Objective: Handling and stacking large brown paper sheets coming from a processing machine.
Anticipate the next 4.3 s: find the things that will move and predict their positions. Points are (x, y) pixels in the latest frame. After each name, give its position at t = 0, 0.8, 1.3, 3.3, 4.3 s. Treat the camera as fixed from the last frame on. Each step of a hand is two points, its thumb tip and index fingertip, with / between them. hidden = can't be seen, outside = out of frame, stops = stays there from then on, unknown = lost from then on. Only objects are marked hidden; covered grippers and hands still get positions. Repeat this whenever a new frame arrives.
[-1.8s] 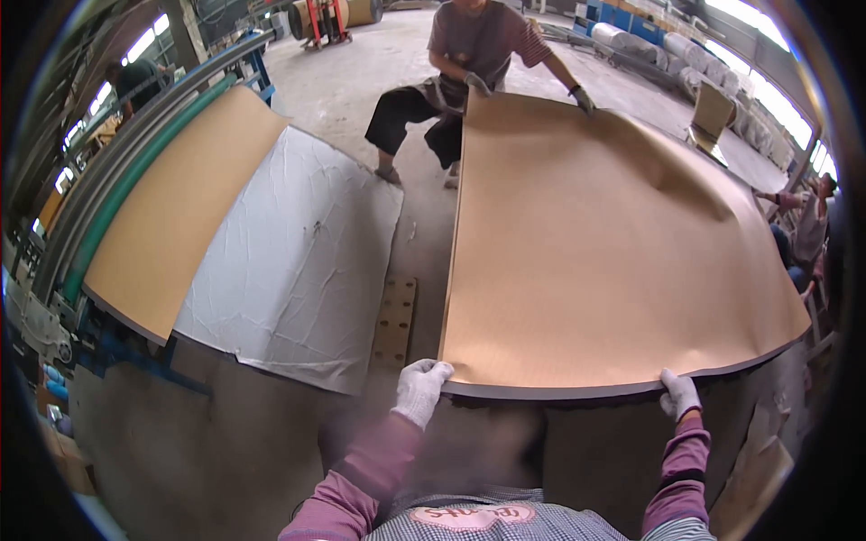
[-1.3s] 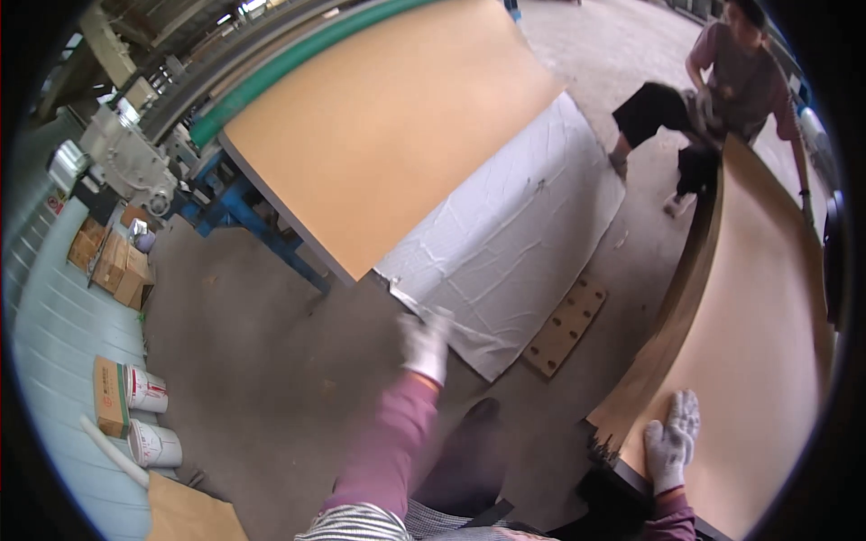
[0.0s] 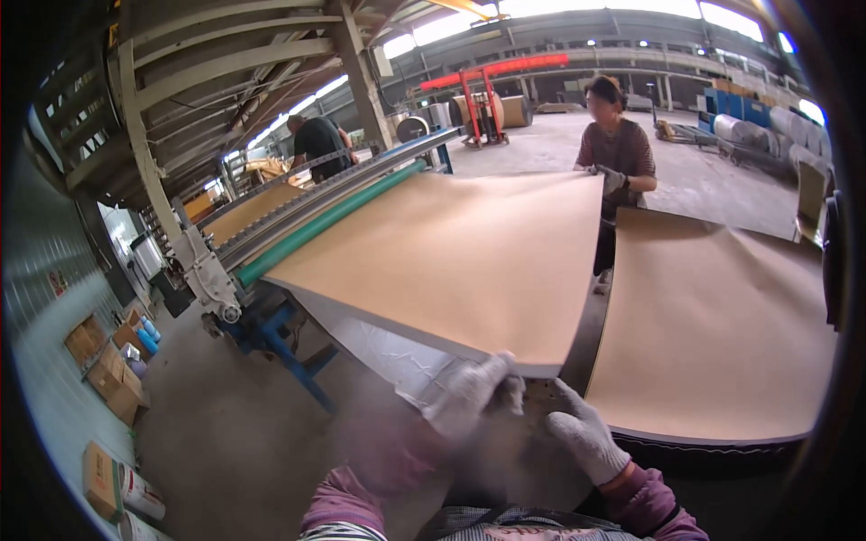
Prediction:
large brown paper sheet: (453, 264) (534, 282) (573, 319) (587, 297) (667, 345)
left hand: (506, 359)/(515, 386) (424, 361)/(431, 370) (461, 373)/(467, 390) (356, 332)/(355, 334) (575, 415)/(579, 421)
right hand: (554, 412)/(547, 397) (664, 429)/(653, 435) (696, 433)/(690, 432) (753, 373)/(751, 394) (758, 423)/(742, 414)

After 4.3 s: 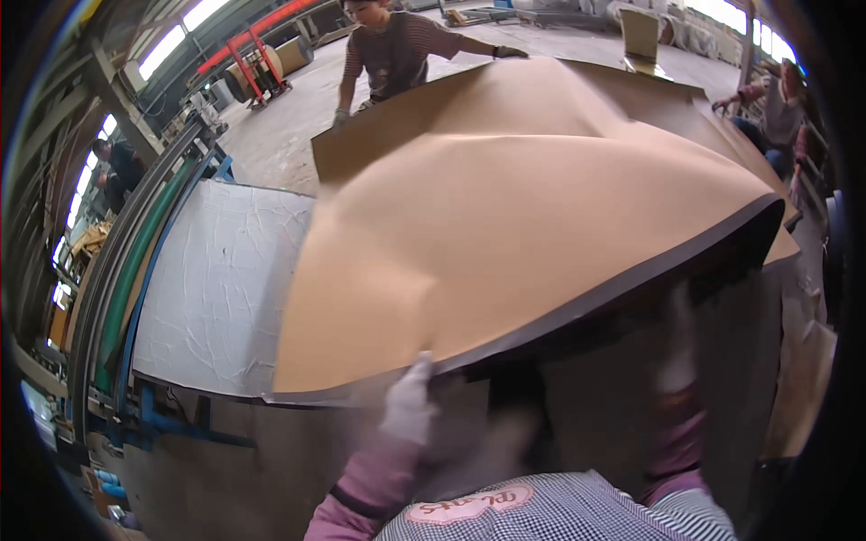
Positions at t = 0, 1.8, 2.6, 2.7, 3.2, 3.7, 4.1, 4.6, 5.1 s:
large brown paper sheet: (514, 223) (544, 184) stops
large brown paper sheet: hidden (231, 312) (204, 268) (203, 259) (258, 274) (302, 248) (272, 266) (286, 260) (369, 220)
left hand: (428, 356)/(438, 358) (326, 369)/(313, 382) (251, 358)/(274, 376) (261, 355)/(279, 375) (414, 373)/(430, 374) (288, 379)/(297, 362) (368, 369)/(385, 367) (321, 371)/(329, 365) (212, 350)/(230, 355)
right hand: (680, 281)/(651, 272) (500, 328)/(489, 301) (442, 359)/(436, 337) (435, 366)/(429, 349) (438, 366)/(423, 372) (584, 344)/(572, 343) (541, 329)/(519, 361) (626, 277)/(616, 302) (730, 257)/(732, 232)

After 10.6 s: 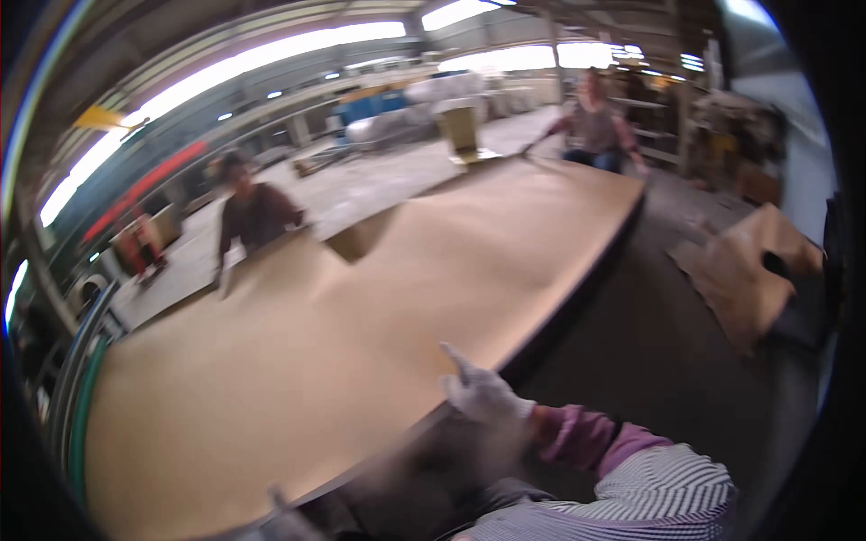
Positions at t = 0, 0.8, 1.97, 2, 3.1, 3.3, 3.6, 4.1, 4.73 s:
large brown paper sheet: (271, 379) (319, 352) (338, 309) (338, 309) (455, 275) (442, 294) (436, 308) (422, 311) (453, 290)
left hand: (286, 484)/(319, 483) (328, 475)/(354, 473) (194, 513)/(207, 510) (193, 513)/(206, 511) (254, 479)/(266, 475) (373, 450)/(376, 450) (346, 465)/(347, 467) (409, 447)/(432, 452) outside
right hand: (456, 378)/(451, 355) (436, 415)/(431, 430) (512, 217)/(517, 235) (514, 209)/(520, 229) (643, 200)/(639, 205) (543, 330)/(540, 324) (564, 301)/(557, 306) (580, 310)/(586, 313) (389, 439)/(374, 415)

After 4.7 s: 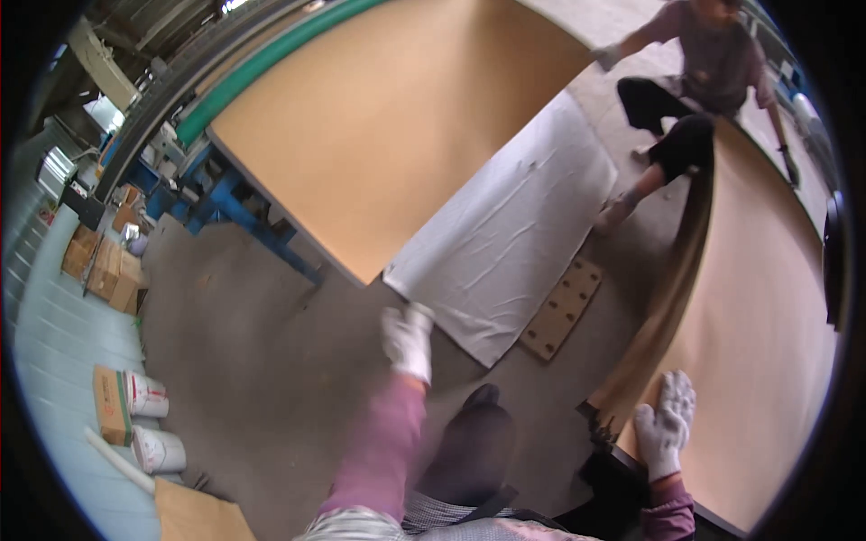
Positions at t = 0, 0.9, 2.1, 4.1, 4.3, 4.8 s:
large brown paper sheet: (386, 128) (519, 108) (716, 252) (734, 242) (757, 282) (750, 287)
left hand: (414, 305)/(412, 314) (426, 269)/(447, 291) (508, 358)/(522, 365) (333, 187)/(338, 187) (348, 183)/(357, 182) (327, 175)/(335, 175)
right hand: (648, 412)/(673, 378) (668, 419)/(690, 396) (679, 507)/(663, 499) unknown

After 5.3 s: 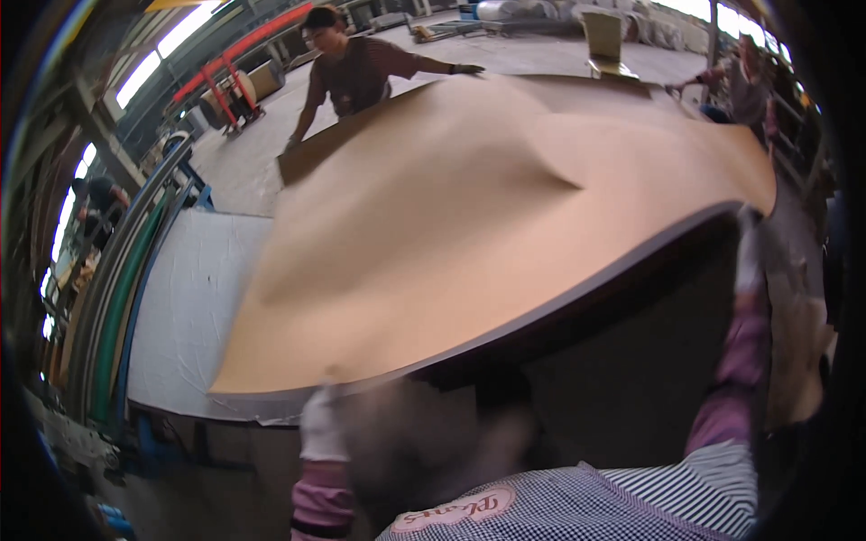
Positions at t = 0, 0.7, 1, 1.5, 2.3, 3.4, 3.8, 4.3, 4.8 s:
large brown paper sheet: (467, 223) (521, 207) (507, 205) (562, 183) stops
large brown paper sheet: hidden (163, 313) (163, 313) (163, 313) (181, 328) (298, 276) (347, 256) (378, 242) (372, 251)
left hand: (330, 379)/(338, 381) (410, 358)/(412, 363) (438, 363)/(437, 370) (260, 437)/(272, 441) (214, 409)/(229, 421) (404, 398)/(428, 400) (276, 396)/(298, 395) (377, 388)/(393, 390) (341, 407)/(338, 389)
right hand: (753, 235)/(744, 229) (638, 278)/(637, 279) (650, 258)/(664, 258) (436, 349)/(420, 319) (398, 369)/(390, 353) (452, 367)/(443, 358) (534, 343)/(522, 358) (475, 378)/(465, 394) (540, 331)/(531, 352)

